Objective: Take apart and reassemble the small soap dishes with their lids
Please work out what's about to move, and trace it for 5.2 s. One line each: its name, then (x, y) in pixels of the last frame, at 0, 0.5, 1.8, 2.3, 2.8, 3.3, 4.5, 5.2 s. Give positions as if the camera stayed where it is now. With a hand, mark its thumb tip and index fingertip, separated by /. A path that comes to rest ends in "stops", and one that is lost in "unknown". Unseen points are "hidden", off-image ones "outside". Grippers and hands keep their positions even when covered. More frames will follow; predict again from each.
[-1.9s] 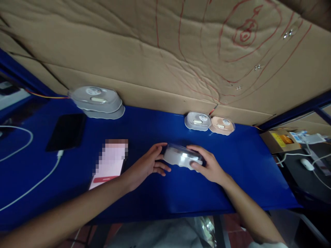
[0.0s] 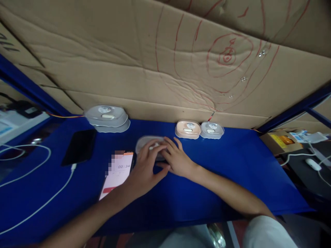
gray soap dish tray: (149, 147) (193, 173) (177, 170) (199, 152) (203, 146) (188, 154) (175, 167) (177, 174)
clear lid with sticker: (150, 143) (191, 151) (182, 146) stops
cream soap dish base: hidden (193, 172) (175, 181) (175, 187) (175, 186) (174, 176) (163, 167) (179, 175)
left hand: (168, 166)/(168, 149) (174, 187)/(181, 163) (181, 186)/(178, 156) (177, 194)/(176, 157) (173, 200)/(180, 169) (172, 190)/(178, 166) (176, 181)/(169, 150) (175, 191)/(174, 151)
right hand: (160, 162)/(158, 150) (201, 162)/(198, 153) (182, 185)/(177, 176) (213, 148)/(202, 151) (215, 141)/(205, 145) (193, 171)/(189, 159) (185, 189)/(177, 173) (187, 201)/(178, 166)

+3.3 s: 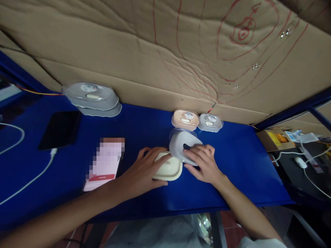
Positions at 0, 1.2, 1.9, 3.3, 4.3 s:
gray soap dish tray: (185, 146) (169, 158) (171, 166) (169, 162) (173, 170)
clear lid with sticker: (177, 132) (177, 132) (177, 132) (178, 156) (176, 167)
cream soap dish base: (168, 167) (156, 157) (173, 166) (172, 161) (172, 167)
left hand: (165, 181)/(172, 157) (170, 174)/(164, 140) (168, 184)/(169, 142) (165, 165)/(166, 144) (166, 184)/(171, 152)
right hand: (188, 164)/(185, 151) (178, 182)/(171, 165) (179, 193)/(172, 158) (186, 179)/(182, 157) (177, 188)/(173, 160)

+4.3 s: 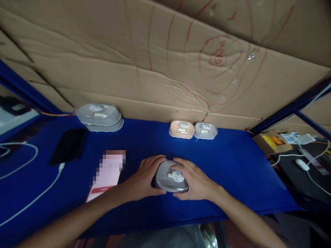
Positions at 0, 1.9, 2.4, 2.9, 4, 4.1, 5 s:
gray soap dish tray: (171, 177) (226, 135) stops
pink soap dish tray: (182, 130) hidden hidden (165, 167) (184, 143) (185, 144) (189, 143)
clear lid with sticker: (173, 174) (227, 132) stops

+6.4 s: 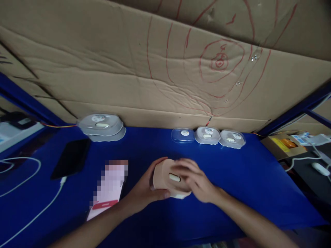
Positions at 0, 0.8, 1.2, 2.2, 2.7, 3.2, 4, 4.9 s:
gray soap dish tray: (207, 136) (207, 136) (207, 136) (207, 136) (207, 136) (207, 136) (178, 201) (173, 182)
pink soap dish tray: (172, 178) (164, 168) (165, 176) (235, 167) (243, 140) (199, 136) stops
clear lid with sticker: (208, 133) (208, 133) (208, 133) (208, 133) (208, 133) (208, 133) (178, 170) (183, 155)
clear lid with sticker: (183, 135) (177, 156) (174, 171) (238, 164) (244, 137) (199, 133) stops
cream soap dish base: (174, 178) (165, 167) (166, 175) (235, 168) hidden hidden hidden hidden
cream soap dish base: hidden hidden hidden hidden hidden hidden (177, 200) (161, 185)
left hand: (169, 190)/(166, 159) (154, 162)/(159, 152) (158, 177)/(162, 158) (168, 180)/(170, 169) (168, 183)/(172, 176) (167, 184)/(172, 179) (172, 196)/(169, 164) (174, 197)/(167, 161)

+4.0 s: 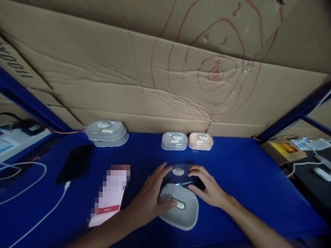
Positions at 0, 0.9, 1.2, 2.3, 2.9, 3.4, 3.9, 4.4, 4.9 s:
gray soap dish tray: (179, 207) (174, 186) (195, 167) (182, 172) (185, 164) (164, 189) (159, 193) (158, 186) (157, 188)
clear lid with sticker: (179, 174) (184, 159) (184, 159) (184, 159) (184, 159) (184, 159) (184, 159) (189, 162) (174, 182)
cream soap dish base: (178, 205) (162, 189) (177, 197) (176, 201) (154, 169) (155, 187) (155, 187) (168, 187) (168, 187)
left hand: (173, 201)/(170, 168) (175, 201)/(168, 165) (166, 217)/(174, 179) (149, 180)/(164, 167) (140, 165)/(148, 152) (165, 206)/(166, 166) (171, 200)/(164, 164) (168, 187)/(160, 163) (174, 207)/(164, 167)
right hand: (191, 187)/(189, 176) (184, 210)/(174, 185) (201, 180)/(192, 170) (183, 224)/(182, 216) (191, 179)/(188, 161) (181, 211)/(174, 187) (187, 204)/(179, 175) (199, 169)/(190, 159) (182, 204)/(180, 174)

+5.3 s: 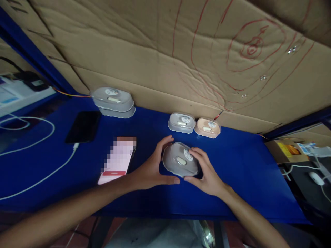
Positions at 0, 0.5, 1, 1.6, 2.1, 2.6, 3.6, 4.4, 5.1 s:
gray soap dish tray: (180, 161) (238, 144) (214, 130) (210, 127) stops
gray soap dish tray: (182, 124) (180, 127) (178, 159) (176, 166) (179, 158) (209, 137) (176, 164) (177, 159) (174, 157)
clear lid with sticker: (182, 157) (239, 141) (214, 126) (209, 125) stops
clear lid with sticker: (182, 121) (181, 124) (180, 155) (191, 142) (198, 143) (198, 143) (198, 143) (196, 144) (180, 153)
cream soap dish base: hidden (179, 127) (177, 157) (176, 165) (172, 171) (172, 149) (163, 161) (178, 159) (177, 158)
left hand: (178, 181)/(171, 138) (178, 133)/(181, 123) (171, 169)/(177, 146) (168, 183)/(176, 148) (173, 181)/(172, 141) (165, 146)/(173, 147) (173, 180)/(173, 141) (174, 167)/(172, 144) (174, 170)/(171, 143)
right hand: (184, 179)/(189, 152) (243, 152)/(245, 141) (217, 135)/(222, 124) (193, 152)/(193, 138) (184, 171)/(180, 159) (223, 137)/(209, 135) (180, 184)/(173, 168) (194, 157)/(191, 143) (184, 171)/(184, 149)

